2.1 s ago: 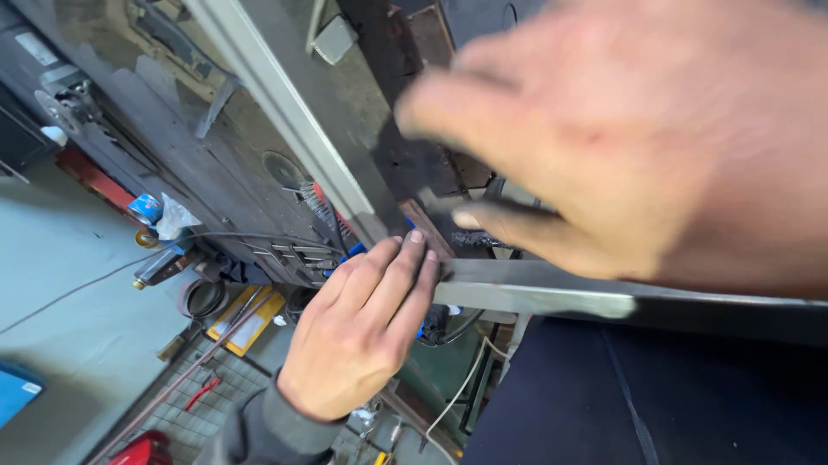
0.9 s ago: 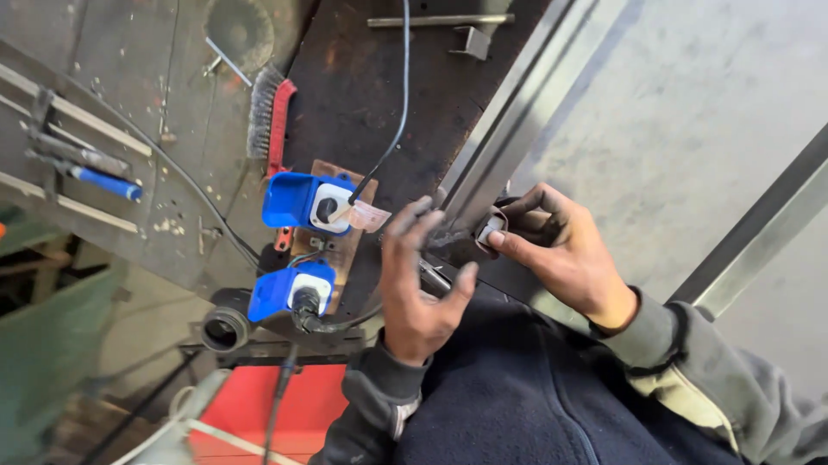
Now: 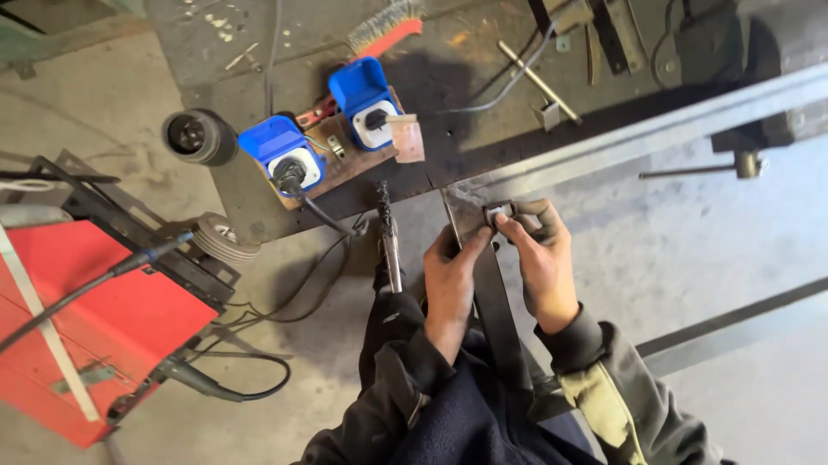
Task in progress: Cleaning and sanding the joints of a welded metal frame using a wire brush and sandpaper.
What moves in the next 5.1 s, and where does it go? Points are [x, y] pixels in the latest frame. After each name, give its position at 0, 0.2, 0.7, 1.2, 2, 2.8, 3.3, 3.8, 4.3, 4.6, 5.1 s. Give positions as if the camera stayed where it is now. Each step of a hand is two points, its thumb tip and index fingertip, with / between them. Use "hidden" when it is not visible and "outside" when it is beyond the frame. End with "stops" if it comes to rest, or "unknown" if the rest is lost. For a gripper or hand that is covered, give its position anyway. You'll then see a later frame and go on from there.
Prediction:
small folded piece of sandpaper: [498, 214] [497, 211] [499, 211] [497, 211] [497, 201] [499, 208] [498, 215] [502, 209] [497, 197] [492, 200] [500, 220]
left hand: [484, 229]/[480, 224] [489, 221]/[480, 221] [491, 220]/[483, 221] [492, 217]/[487, 224] [491, 216]/[486, 211] [490, 216]/[484, 217] [487, 211]/[482, 213] [483, 213]/[474, 210] [476, 202]/[467, 200] [476, 205]/[464, 202] [499, 215]/[470, 212]
right hand: [500, 212]/[506, 206] [499, 218]/[504, 210] [496, 225]/[510, 210] [499, 221]/[508, 216] [500, 220]/[509, 216] [502, 222]/[511, 219] [500, 222]/[509, 221] [498, 223]/[506, 224] [496, 218]/[510, 216] [497, 221]/[509, 219] [497, 242]/[515, 216]

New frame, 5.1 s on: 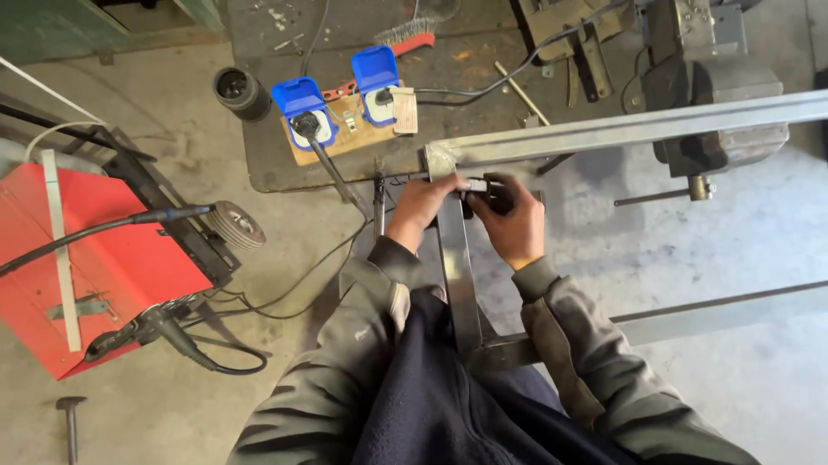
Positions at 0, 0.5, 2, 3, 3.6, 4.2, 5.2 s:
small folded piece of sandpaper: [476, 186] [524, 229] [483, 256] [513, 252] [504, 246] [508, 255] [506, 262]
left hand: [474, 178]/[454, 186] [464, 182]/[455, 128] [489, 273]/[487, 234] [512, 260]/[531, 231] [512, 250]/[523, 225] [513, 257]/[524, 231] [510, 261]/[525, 238]
right hand: [470, 200]/[487, 182] [518, 241]/[525, 230] [515, 328]/[502, 294] [496, 364]/[497, 349] [519, 425]/[524, 408] [538, 444]/[550, 452] [543, 428]/[538, 422]

